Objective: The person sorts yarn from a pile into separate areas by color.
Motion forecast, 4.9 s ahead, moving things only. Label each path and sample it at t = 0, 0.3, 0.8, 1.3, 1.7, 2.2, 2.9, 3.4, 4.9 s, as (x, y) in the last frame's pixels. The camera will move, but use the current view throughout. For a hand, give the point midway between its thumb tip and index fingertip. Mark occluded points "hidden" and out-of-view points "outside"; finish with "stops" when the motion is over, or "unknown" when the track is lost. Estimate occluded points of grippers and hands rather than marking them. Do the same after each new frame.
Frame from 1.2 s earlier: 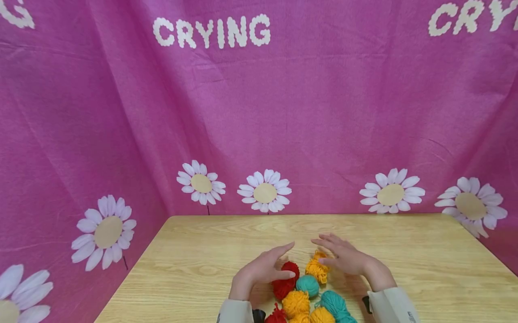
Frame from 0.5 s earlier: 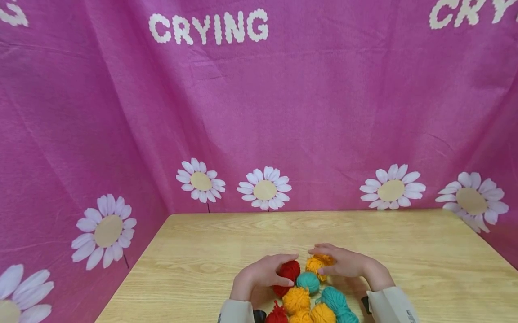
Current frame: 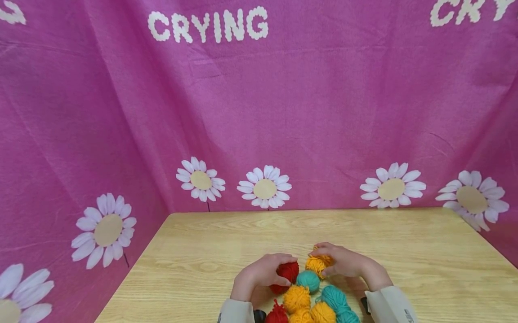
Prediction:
small yellow yarn skein: (319, 264) (319, 264) (318, 265) (318, 266) (317, 264) (315, 262) (311, 251) (311, 244) (312, 229)
right hand: (315, 262) (315, 262) (315, 262) (315, 262) (314, 257) (314, 254) (310, 241) (310, 235) (310, 222)

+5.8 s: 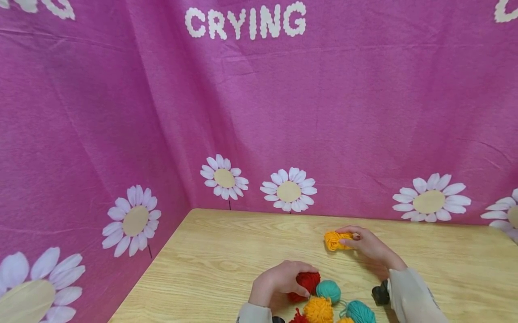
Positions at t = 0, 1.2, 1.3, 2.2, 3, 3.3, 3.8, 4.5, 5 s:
oblong red yarn skein: (306, 285) (302, 278) (301, 278) (293, 268) (283, 265) (279, 261) (271, 257) (260, 247) (256, 247)
left hand: (316, 279) (309, 271) (309, 269) (301, 261) (290, 255) (286, 252) (277, 248) (265, 238) (262, 237)

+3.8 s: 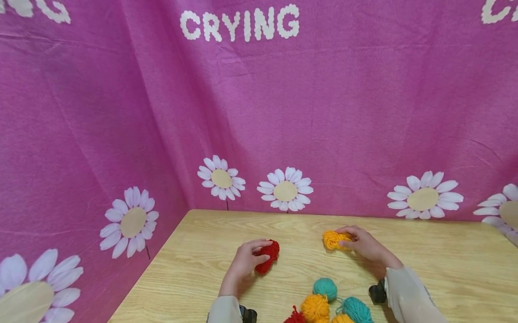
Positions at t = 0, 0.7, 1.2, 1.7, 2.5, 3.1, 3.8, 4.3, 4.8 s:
oblong red yarn skein: (268, 256) (257, 246) (254, 246) stops
left hand: (274, 247) (263, 237) (260, 237) unknown
right hand: (335, 234) (335, 234) (335, 234) (336, 234) (344, 230) (342, 237) (331, 250) (325, 261) (324, 269)

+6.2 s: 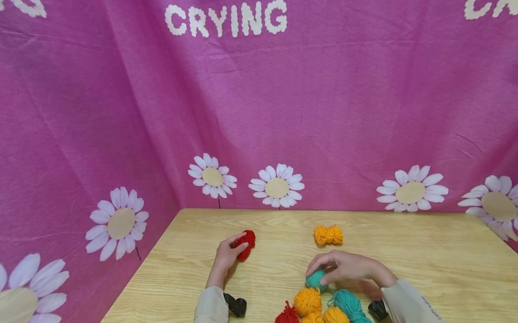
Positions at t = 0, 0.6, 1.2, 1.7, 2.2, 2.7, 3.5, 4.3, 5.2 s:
small teal yarn ball: (316, 281) (318, 276) (324, 272) (331, 266) (339, 260) (348, 256) (361, 252) (378, 248) (396, 247)
right hand: (315, 272) (316, 268) (322, 263) (330, 258) (337, 252) (346, 248) (360, 244) (376, 240) (392, 237)

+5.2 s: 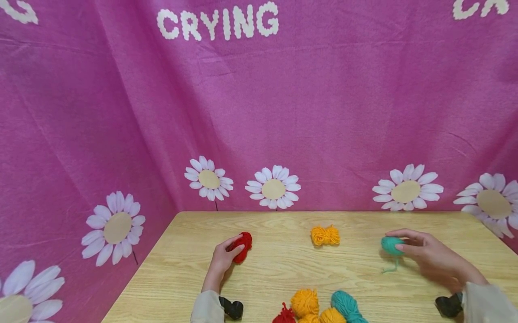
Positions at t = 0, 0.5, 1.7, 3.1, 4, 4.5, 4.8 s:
small teal yarn ball: (393, 246) (402, 246) stops
left hand: (247, 237) (247, 236) (247, 235) (257, 244) (279, 283) (289, 303) (292, 311)
right hand: (388, 237) (397, 235) stops

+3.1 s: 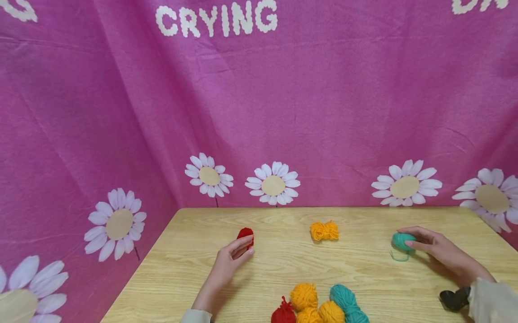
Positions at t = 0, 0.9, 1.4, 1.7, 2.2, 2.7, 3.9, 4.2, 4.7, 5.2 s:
round red yarn ball: (283, 313) (283, 313) (283, 313) (283, 313) (283, 317) (283, 317) (280, 311) (276, 304) (271, 294) (266, 287)
left hand: (257, 240) (279, 278) (288, 297) (291, 304) (292, 310) (292, 312) (287, 300) (283, 293) (278, 285) (273, 277)

